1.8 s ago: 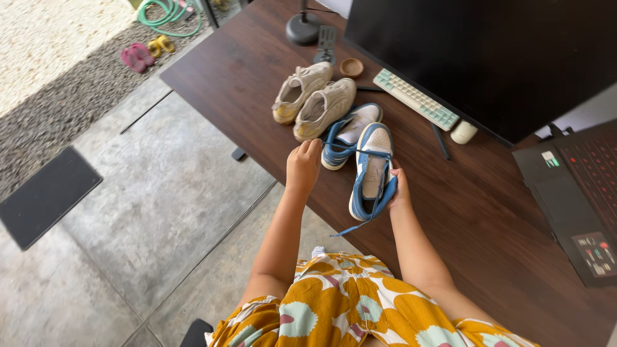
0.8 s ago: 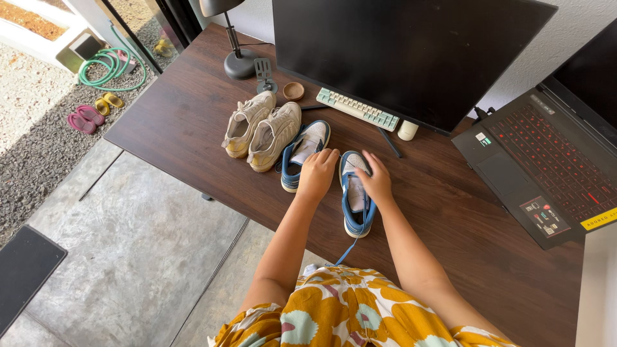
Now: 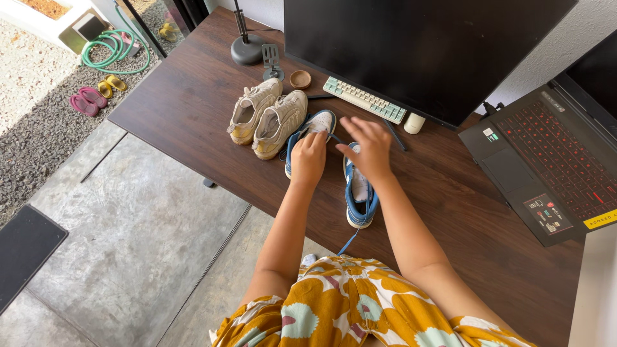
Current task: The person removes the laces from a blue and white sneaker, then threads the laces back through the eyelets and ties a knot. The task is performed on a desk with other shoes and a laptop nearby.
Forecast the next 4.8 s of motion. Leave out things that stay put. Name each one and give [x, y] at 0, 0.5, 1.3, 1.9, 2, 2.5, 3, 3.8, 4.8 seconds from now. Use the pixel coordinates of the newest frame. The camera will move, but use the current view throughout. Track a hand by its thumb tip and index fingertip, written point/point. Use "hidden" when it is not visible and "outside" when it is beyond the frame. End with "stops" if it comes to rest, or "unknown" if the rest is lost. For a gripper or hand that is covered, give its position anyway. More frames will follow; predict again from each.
blue and white sneaker: [360, 186] [360, 186] [360, 186] [360, 186] [360, 186] [360, 186] [360, 186] [359, 163] [344, 121]
blue shoelace: [339, 142] [342, 156] [333, 149] [337, 156] [339, 158] [335, 167] [334, 165] [332, 147] [335, 117]
left hand: [323, 140]/[324, 132] [330, 137]/[330, 130] [318, 130]/[327, 127] [331, 135]/[330, 131] [329, 138]/[322, 138] [339, 150]/[341, 146] [334, 154]/[334, 152] [322, 144]/[321, 140] [327, 127]/[324, 124]
right hand: [339, 145]/[346, 122] [335, 133]/[336, 137] [336, 142]/[342, 149] [343, 146]/[341, 155] [348, 145]/[346, 154] [349, 149]/[346, 158] [338, 155]/[337, 159] [354, 168]/[358, 159] [349, 150]/[348, 138]

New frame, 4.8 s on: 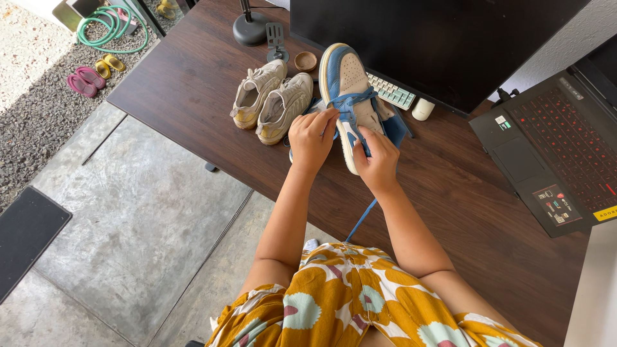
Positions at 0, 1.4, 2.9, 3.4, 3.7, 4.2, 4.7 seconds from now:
blue and white sneaker: [355, 108] [352, 130] [347, 116] stops
blue shoelace: [345, 104] [339, 125] [335, 111] [338, 129] [347, 110] [333, 112] [336, 108]
left hand: [336, 114]/[334, 111] [340, 145]/[337, 148] [336, 127]/[332, 132] [328, 124]/[324, 130] stops
right hand: [358, 139]/[358, 127] [343, 162]/[345, 153] [337, 122]/[340, 117] [362, 172]/[362, 169] [356, 141]/[361, 136] [336, 125]/[338, 127] [357, 125]/[361, 119]

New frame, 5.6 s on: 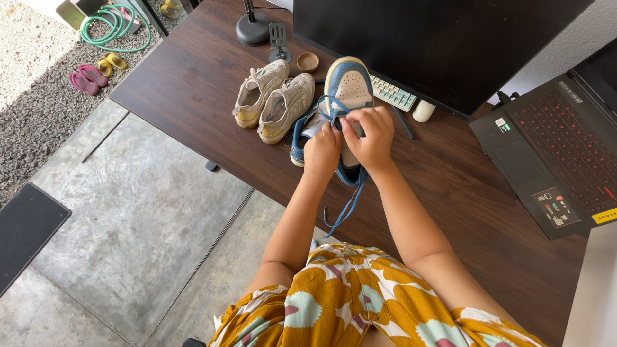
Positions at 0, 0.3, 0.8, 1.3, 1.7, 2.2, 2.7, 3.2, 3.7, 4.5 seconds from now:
right hand: [341, 121]/[345, 121] [340, 134]/[342, 131] [348, 150]/[355, 146] [346, 108]/[347, 107] [346, 121]/[344, 119] [342, 139]/[346, 137] [342, 142]/[348, 139] [347, 113]/[346, 114] [342, 133]/[349, 131] [358, 116]/[371, 120]

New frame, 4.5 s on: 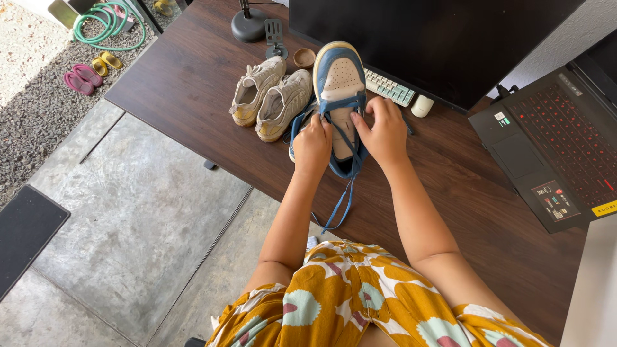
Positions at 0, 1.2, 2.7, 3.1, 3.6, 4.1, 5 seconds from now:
blue and white sneaker: [342, 109] [339, 107] [350, 166] [347, 172] [349, 166] [346, 171] [346, 171]
blue shoelace: [339, 106] [339, 105] [359, 156] [359, 176] [352, 153] [341, 162] [288, 139]
left hand: [325, 121]/[321, 122] [328, 123]/[322, 122] [344, 145]/[337, 153] [359, 145]/[357, 159] [348, 170]/[349, 161] [343, 136]/[347, 147] [266, 109]/[277, 107]
right hand: [353, 112]/[367, 115] [357, 117]/[360, 116] [368, 139]/[367, 145] [354, 157]/[361, 158] [336, 191]/[339, 192] [349, 148]/[352, 135] [302, 160]/[306, 162]

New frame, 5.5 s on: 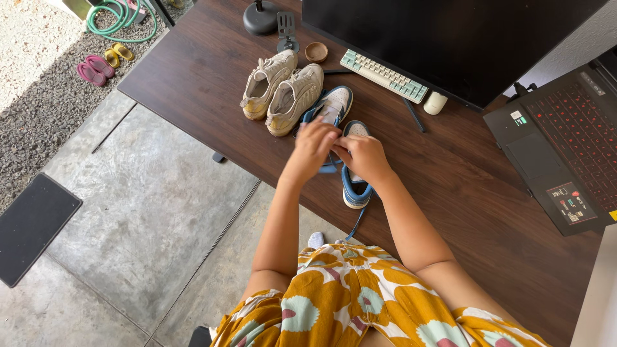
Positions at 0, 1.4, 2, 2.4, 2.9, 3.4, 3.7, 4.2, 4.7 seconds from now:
blue and white sneaker: [357, 166] [362, 116] [347, 101] [343, 102] [349, 96] [350, 93] [349, 94] stops
blue shoelace: [331, 162] [341, 105] [335, 89] [335, 91] [340, 87] [340, 89] [336, 92] [335, 90] [350, 117]
left hand: [333, 133]/[337, 130] [326, 105]/[324, 100] [324, 100]/[324, 94] [324, 108]/[327, 96] [331, 115]/[324, 100] [345, 119]/[342, 112] [335, 119]/[332, 112] [332, 115]/[329, 112] [324, 112]/[325, 108]
right hand: [334, 147]/[339, 146] [363, 134]/[367, 122] [355, 126]/[358, 115] [352, 128]/[354, 116] [354, 131]/[354, 115] [337, 135]/[340, 125] [345, 137]/[338, 123] [345, 116]/[347, 116] [388, 146]/[395, 143]

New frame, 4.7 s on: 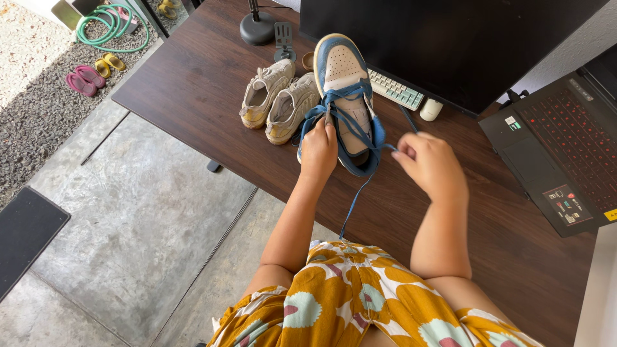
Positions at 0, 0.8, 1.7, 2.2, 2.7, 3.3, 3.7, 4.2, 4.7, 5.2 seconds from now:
blue shoelace: [355, 127] [354, 132] [347, 126] [348, 118] [329, 106] [351, 119] [348, 134] [340, 115] [336, 106] [342, 108]
right hand: [393, 155]/[400, 152] [384, 157]/[388, 155] [370, 143]/[374, 145] [368, 125]/[377, 118] [336, 123]/[343, 119] [379, 130]/[384, 135] [368, 140]/[372, 139] [357, 101]/[356, 105] [347, 115]/[346, 111] [344, 125]/[349, 118]

